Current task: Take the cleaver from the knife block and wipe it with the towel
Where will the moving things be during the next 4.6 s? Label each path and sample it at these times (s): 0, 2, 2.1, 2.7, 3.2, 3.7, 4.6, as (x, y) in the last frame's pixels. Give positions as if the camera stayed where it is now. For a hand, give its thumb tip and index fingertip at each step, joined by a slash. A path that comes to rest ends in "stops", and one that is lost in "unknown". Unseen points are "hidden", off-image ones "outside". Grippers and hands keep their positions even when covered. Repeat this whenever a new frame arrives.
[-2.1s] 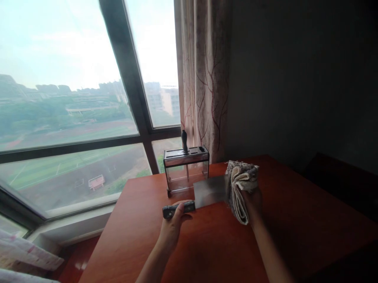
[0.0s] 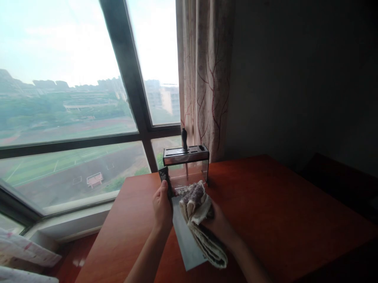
steel cleaver with black handle: (182, 220) (189, 183) (190, 183) (206, 181) (193, 182) (179, 178) (185, 188)
folded grey and white towel: (198, 219) (227, 191) (226, 191) (209, 193) (199, 193) (182, 190) (179, 204)
left hand: (164, 183)/(173, 193) (171, 190)/(176, 191) (171, 190)/(176, 191) (186, 197)/(185, 185) (195, 204)/(196, 191) (171, 189)/(171, 180) (179, 196)/(181, 193)
right hand: (195, 219)/(196, 198) (237, 191)/(226, 184) (238, 191)/(227, 184) (214, 191)/(211, 186) (207, 189)/(201, 186) (200, 203)/(201, 190) (201, 211)/(195, 203)

